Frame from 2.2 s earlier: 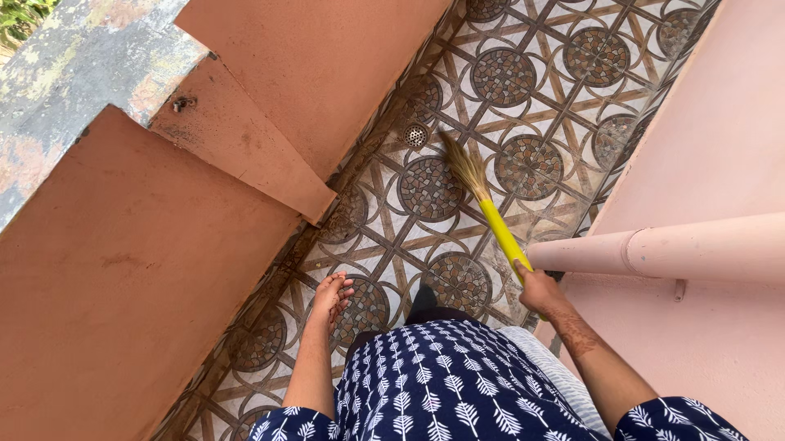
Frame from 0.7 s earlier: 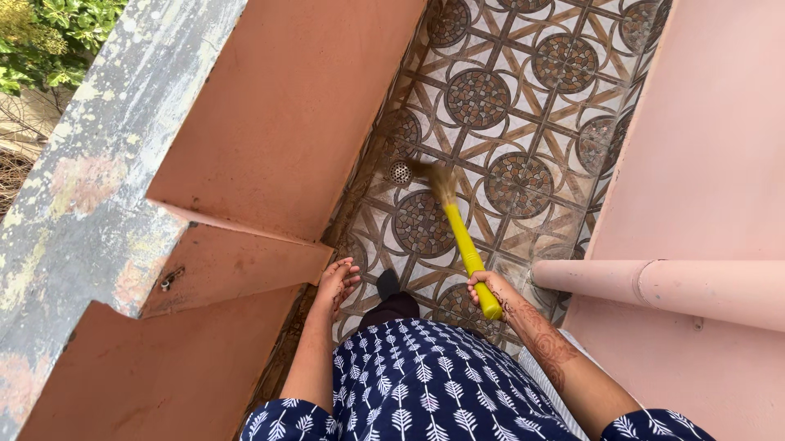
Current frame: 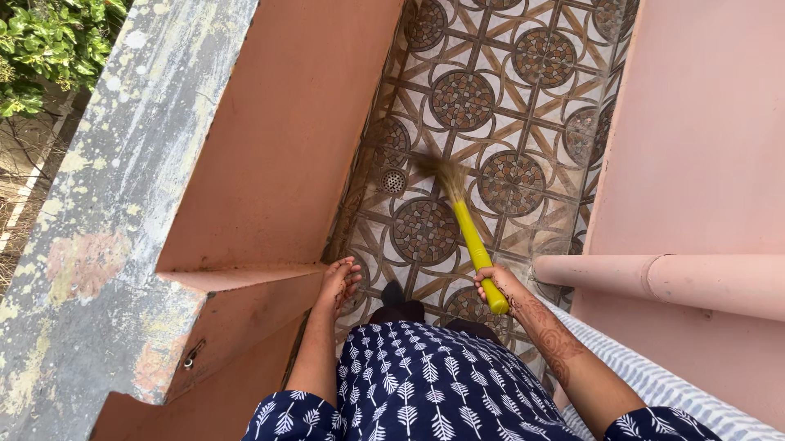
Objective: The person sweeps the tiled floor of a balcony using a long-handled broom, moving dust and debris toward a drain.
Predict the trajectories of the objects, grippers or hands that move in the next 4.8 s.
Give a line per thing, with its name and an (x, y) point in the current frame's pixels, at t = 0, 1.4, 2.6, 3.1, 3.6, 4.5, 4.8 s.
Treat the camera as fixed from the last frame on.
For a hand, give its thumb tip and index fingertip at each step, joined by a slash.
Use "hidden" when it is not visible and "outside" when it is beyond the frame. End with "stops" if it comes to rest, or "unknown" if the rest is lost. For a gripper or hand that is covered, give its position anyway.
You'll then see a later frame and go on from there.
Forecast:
grass broom with yellow handle: (462, 214) (395, 236) (461, 163) (459, 214) (530, 134) (566, 170) (507, 206)
left hand: (348, 263)/(351, 259) (338, 239)/(342, 235) (343, 217)/(346, 216) (370, 187)/(372, 186) (384, 170)/(385, 170) (414, 114)/(415, 118) (417, 84)/(419, 90)
right hand: (477, 278)/(478, 276) (430, 271)/(426, 256) (517, 218)/(507, 191) (531, 240)/(516, 223) (565, 208)/(569, 183) (540, 250)/(563, 242) (487, 231)/(486, 240)

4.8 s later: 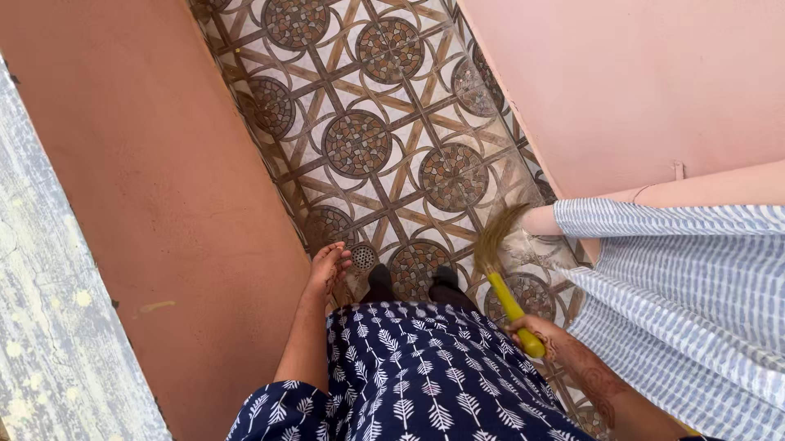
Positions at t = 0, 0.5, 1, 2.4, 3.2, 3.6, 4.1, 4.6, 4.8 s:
grass broom with yellow handle: (498, 283) (409, 198) (414, 264) (420, 152) (423, 159) (492, 124) (480, 136) (536, 123) (528, 146)
left hand: (339, 248)/(342, 244) (326, 233)/(331, 229) (315, 238)/(321, 235) (327, 211)/(332, 209) (337, 180)/(340, 177) (350, 159)/(353, 158) (370, 135)/(374, 134) (389, 127)/(393, 127) (380, 136)/(384, 135)
right hand: (503, 325)/(507, 329) (442, 271)/(447, 248) (414, 287)/(417, 286) (451, 223)/(454, 203) (459, 201)/(458, 193) (510, 181)/(513, 173) (492, 169)/(494, 170) (532, 165)/(534, 166) (516, 176)/(519, 177)

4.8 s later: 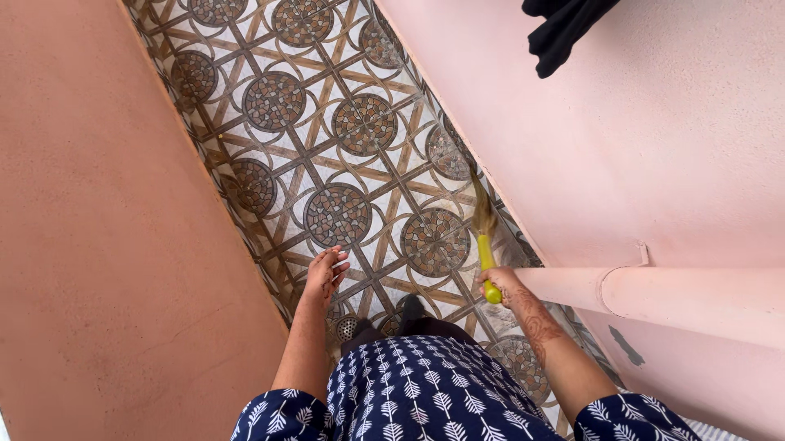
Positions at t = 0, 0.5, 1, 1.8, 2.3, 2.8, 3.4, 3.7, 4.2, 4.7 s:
grass broom with yellow handle: (485, 245) (426, 212) (467, 224) (473, 189) (361, 175) (442, 202) (349, 146) (438, 177) (370, 141) (387, 181)
left hand: (334, 252)/(339, 247) (349, 241)/(355, 237) (333, 231)/(340, 228) (317, 194)/(324, 193) (310, 197)/(316, 197) (293, 200)/(299, 199) (284, 188)/(291, 187) (282, 189)/(289, 188) (283, 187)/(291, 185) (255, 210)/(263, 208)
right hand: (475, 276)/(479, 275) (464, 275)/(469, 257) (465, 260)/(468, 261) (460, 228)/(465, 230) (404, 229)/(415, 214) (438, 247)/(442, 248) (390, 213)/(402, 193) (429, 221)/(436, 215) (408, 205)/(420, 183) (392, 219)/(394, 212)

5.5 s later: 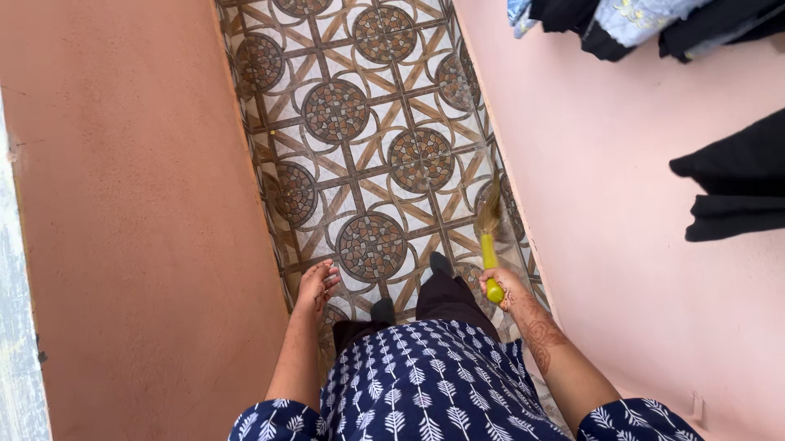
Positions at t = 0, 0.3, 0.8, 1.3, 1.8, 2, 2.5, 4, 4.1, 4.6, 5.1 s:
grass broom with yellow handle: (488, 244) (436, 204) (527, 188) (476, 144) (520, 219) (476, 226) (444, 386) (472, 330) (469, 312) (414, 223) (464, 300)
left hand: (325, 266)/(331, 261) (336, 267)/(339, 264) (382, 231)/(384, 226) (385, 285)/(386, 280) (402, 368)/(399, 357) (430, 410)/(427, 400) outside (467, 414)/(458, 406) (465, 412)/(456, 403) (466, 407)/(458, 399) (469, 401)/(460, 394)
right hand: (479, 274)/(481, 274) (470, 246)/(468, 237) (530, 219)/(531, 220) (518, 182)/(514, 181) (517, 236)/(515, 237) (518, 253)/(511, 256) (522, 316)/(514, 297) (492, 256)/(475, 246) (497, 243)/(479, 232) (484, 206)/(471, 191) (496, 233)/(472, 229)

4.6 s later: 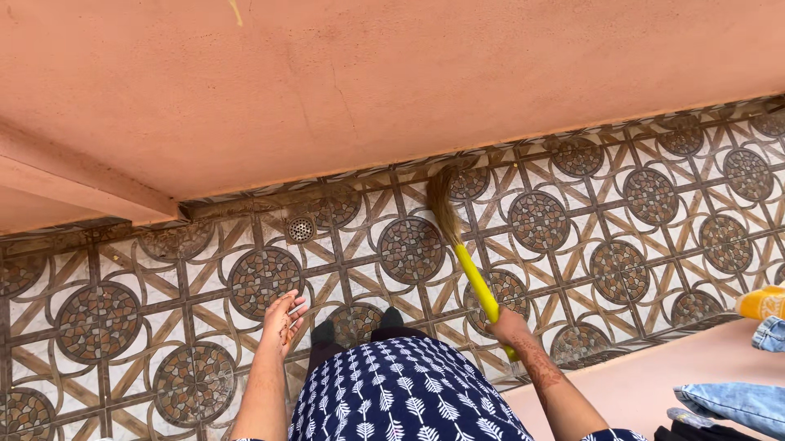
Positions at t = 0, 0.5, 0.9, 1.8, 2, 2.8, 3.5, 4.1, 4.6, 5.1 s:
grass broom with yellow handle: (464, 257) (388, 303) (485, 269) (455, 269) (498, 250) (445, 249) (379, 248) (483, 204) (401, 247) (490, 215)
left hand: (290, 295)/(295, 291) (295, 299)/(299, 294) (307, 298)/(311, 293) (304, 304)/(309, 299) (313, 304)/(317, 300) (288, 284)/(293, 279) (320, 208)/(326, 207) (304, 191)/(310, 192) (313, 183)/(319, 184) (322, 186)/(327, 188)
right hand: (484, 326)/(497, 315) (458, 337)/(459, 314) (516, 318)/(528, 313) (507, 318)/(514, 309) (523, 314)/(534, 305) (483, 302)/(493, 292) (444, 290)/(447, 277) (472, 256)/(491, 262) (458, 300)/(465, 289) (482, 278)/(499, 284)

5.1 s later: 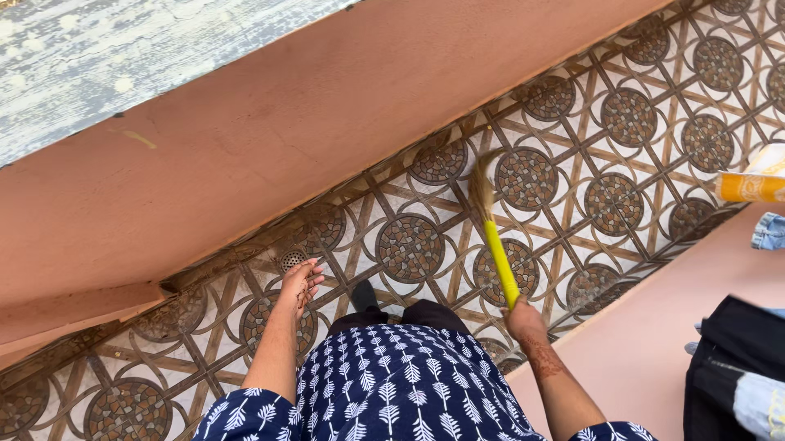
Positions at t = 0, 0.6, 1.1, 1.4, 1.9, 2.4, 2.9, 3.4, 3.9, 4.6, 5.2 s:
grass broom with yellow handle: (492, 233) (485, 280) (514, 224) (506, 278) (592, 207) (526, 269) (603, 203) (521, 260) (573, 197) (513, 200) (494, 186)
left hand: (310, 263)/(316, 260) (354, 248)/(357, 245) (390, 241)/(393, 238) (403, 242)/(405, 238) (417, 244)/(418, 241) (419, 235)/(421, 233) (423, 239)/(425, 235) (426, 233)/(428, 231) (420, 230)/(420, 228) (384, 181)/(385, 180) (388, 143)/(390, 146)
right hand: (502, 306)/(520, 303) (545, 333)/(552, 319) (570, 302)/(576, 287) (583, 318)/(581, 300) (619, 281)/(633, 273) (598, 310)/(600, 297) (627, 282)/(642, 272) (587, 304)/(591, 293) (601, 274)/(611, 263) (560, 253)/(567, 248) (541, 250)/(549, 243)

